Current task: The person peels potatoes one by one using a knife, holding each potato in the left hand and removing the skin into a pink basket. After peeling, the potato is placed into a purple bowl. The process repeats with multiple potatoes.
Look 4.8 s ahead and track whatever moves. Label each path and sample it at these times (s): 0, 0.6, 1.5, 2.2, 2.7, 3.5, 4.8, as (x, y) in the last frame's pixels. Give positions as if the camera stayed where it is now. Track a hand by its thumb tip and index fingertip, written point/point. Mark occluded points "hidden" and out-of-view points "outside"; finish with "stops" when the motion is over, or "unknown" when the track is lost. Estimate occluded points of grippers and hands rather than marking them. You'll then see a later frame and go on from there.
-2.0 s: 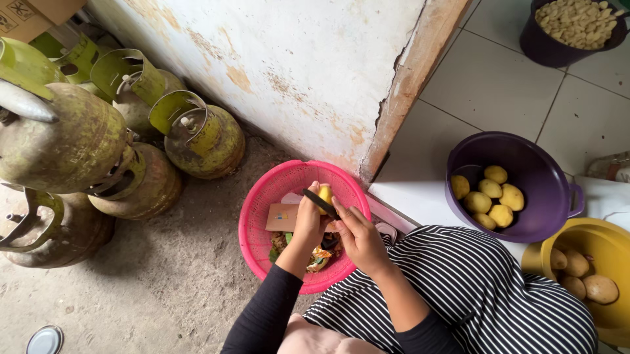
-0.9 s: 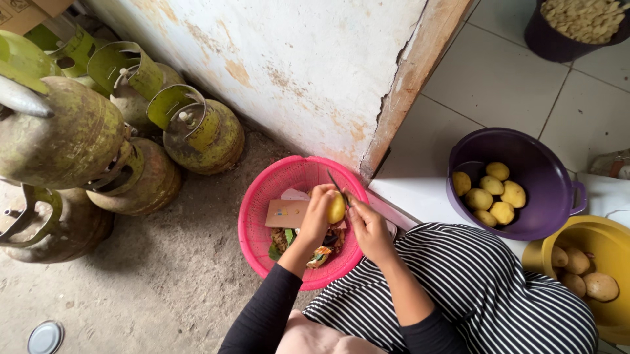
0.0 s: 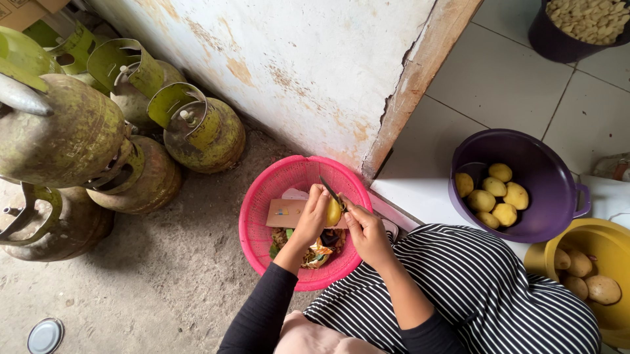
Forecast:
kitchen knife: (336, 197) (329, 203) (333, 198) (319, 208) (320, 207) (336, 204) (321, 206)
peeled yellow potato: (333, 210) (327, 203) (335, 210) (310, 199) (320, 199) (328, 209) (320, 202)
left hand: (326, 192)/(330, 194) (316, 186)/(328, 189) (327, 195)/(342, 185) (295, 185)/(313, 187) (308, 187)/(324, 189) (321, 193)/(333, 195) (309, 190)/(324, 195)
right hand: (345, 215)/(340, 195) (340, 219)/(336, 198) (343, 217)/(340, 195) (329, 224)/(324, 199) (332, 225)/(326, 200) (341, 218)/(337, 195) (334, 223)/(327, 199)

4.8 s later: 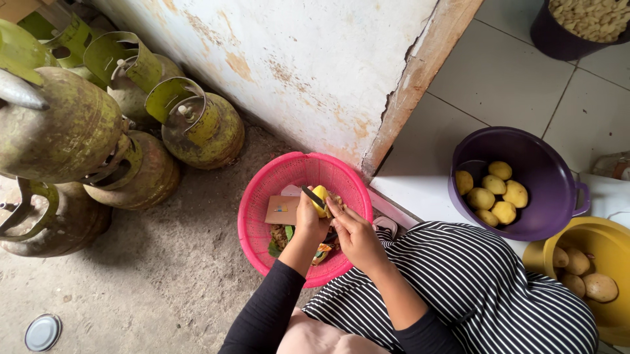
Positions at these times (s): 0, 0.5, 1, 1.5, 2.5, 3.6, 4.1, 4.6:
kitchen knife: (321, 204) (342, 185) (329, 195) (337, 191) (410, 185) outside outside outside
peeled yellow potato: (319, 199) (326, 203) (318, 201) (332, 209) (342, 190) (485, 190) (525, 197) (525, 197)
left hand: (308, 187)/(324, 192) (314, 186)/(330, 191) (302, 182)/(320, 187) (319, 189)/(334, 198) (351, 195)/(333, 172) (486, 195)/(478, 179) (527, 218)/(529, 211) (561, 272)/(567, 266)
right hand: (334, 221)/(327, 196) (350, 208)/(347, 183) (340, 217)/(335, 194) (346, 212)/(343, 188) (407, 194)/(411, 168) outside outside outside

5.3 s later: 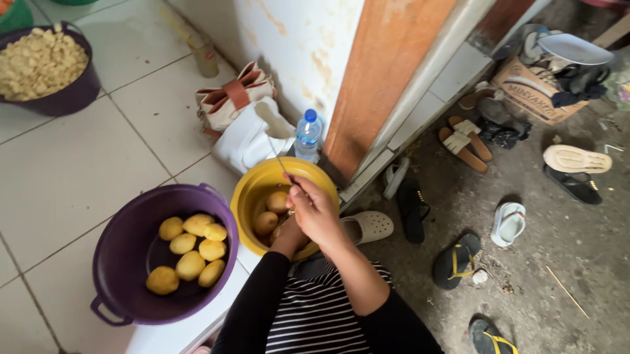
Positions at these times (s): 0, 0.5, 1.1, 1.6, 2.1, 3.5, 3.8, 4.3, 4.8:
kitchen knife: (285, 172) (284, 174) (278, 185) (185, 268) outside outside outside outside outside
brown-skinned potato: hidden hidden (269, 212) (185, 321) outside outside outside outside outside
left hand: (314, 230)/(312, 227) (305, 229)/(301, 226) (255, 214)/(262, 205) (151, 325)/(177, 297) outside outside outside outside outside
right hand: (292, 189)/(284, 176) (293, 192)/(286, 181) (280, 194)/(271, 182) (210, 283)/(200, 267) outside outside outside outside outside

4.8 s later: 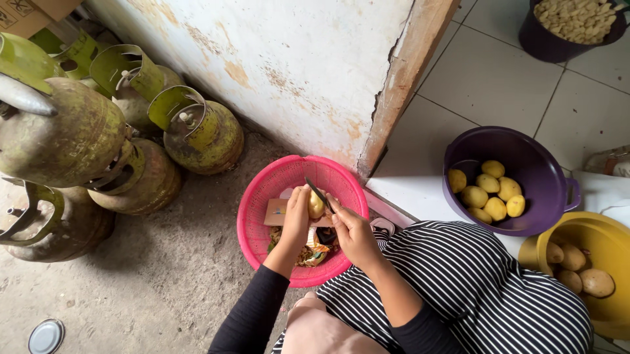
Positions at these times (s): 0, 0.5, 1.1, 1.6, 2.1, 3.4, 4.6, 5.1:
kitchen knife: (323, 198) (308, 207) (327, 194) (308, 202) (308, 201) (312, 196) (317, 201) (313, 208)
brown-skinned potato: (315, 204) (308, 200) (327, 214) (314, 196) (315, 194) (316, 199) (309, 204) (307, 200)
left hand: (306, 188)/(315, 192) (298, 187)/(310, 194) (319, 199)/(324, 205) (299, 185)/(317, 194) (300, 187)/(315, 194) (306, 189)/(319, 200) (299, 188)/(312, 191) (299, 188)/(311, 194)
right hand: (333, 216)/(329, 195) (321, 225)/(314, 200) (336, 212)/(333, 193) (321, 221)/(316, 198) (323, 220)/(317, 195) (325, 216)/(321, 190) (332, 221)/(328, 195) (330, 230)/(322, 203)

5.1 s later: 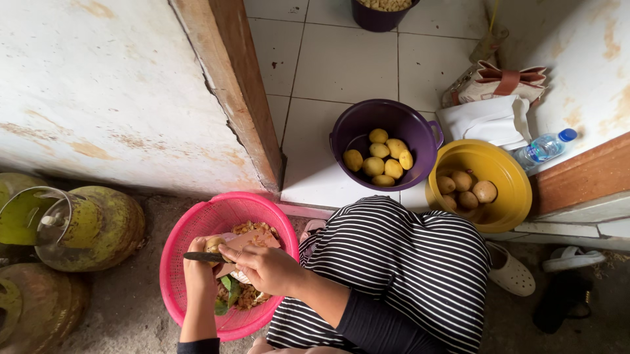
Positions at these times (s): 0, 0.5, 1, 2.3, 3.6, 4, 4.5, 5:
kitchen knife: (212, 257) (215, 249) (226, 238) (207, 260) (234, 227) (238, 237) (209, 258) (237, 223)
brown-skinned potato: (214, 247) (214, 243) (231, 245) (212, 246) (230, 250) (221, 250) (219, 247) (248, 251)
left hand: (200, 238)/(215, 239) (200, 238)/(215, 239) (213, 235)/(223, 235) (191, 245)/(206, 238) (212, 243)/(226, 238) (200, 243)/(218, 236) (200, 241)/(210, 241) (232, 240)/(239, 238)
right hand: (240, 268)/(219, 248) (239, 263)/(220, 240) (247, 250)/(234, 231) (229, 269)/(208, 250) (252, 238)/(246, 215) (247, 246)/(241, 230) (227, 266)/(209, 248) (246, 235)/(238, 217)

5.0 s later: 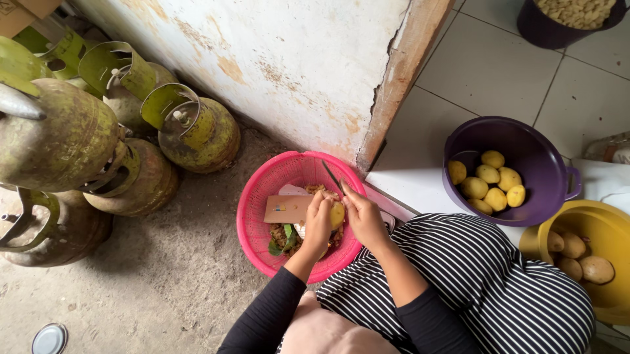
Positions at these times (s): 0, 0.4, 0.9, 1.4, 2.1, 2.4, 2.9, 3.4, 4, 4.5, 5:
kitchen knife: (339, 185) (333, 181) (353, 193) (352, 192) (326, 198) (318, 199) (320, 199) (328, 191) (323, 200) (337, 195) (307, 198)
brown-skinned potato: (336, 214) (314, 198) (319, 201) (330, 201) (318, 192) (317, 190) (319, 193) (326, 198) (319, 198) (328, 203) (308, 197)
left hand: (326, 198)/(332, 200) (298, 190)/(312, 186) (302, 188)/(316, 185) (315, 187)/(330, 182) (304, 178)/(325, 188) (304, 178)/(323, 194) (305, 182)/(320, 194) (315, 187)/(329, 190) (306, 186)/(323, 191) (318, 190)/(330, 191) (293, 186)/(308, 189)
right hand: (343, 200)/(341, 180) (344, 209)/(335, 186) (342, 206)/(348, 208) (345, 205)/(339, 195) (338, 213)/(331, 188) (333, 217)/(326, 193) (332, 215)/(326, 191) (340, 209)/(335, 188) (333, 215)/(328, 192) (340, 203)/(336, 184) (321, 216)/(314, 194)

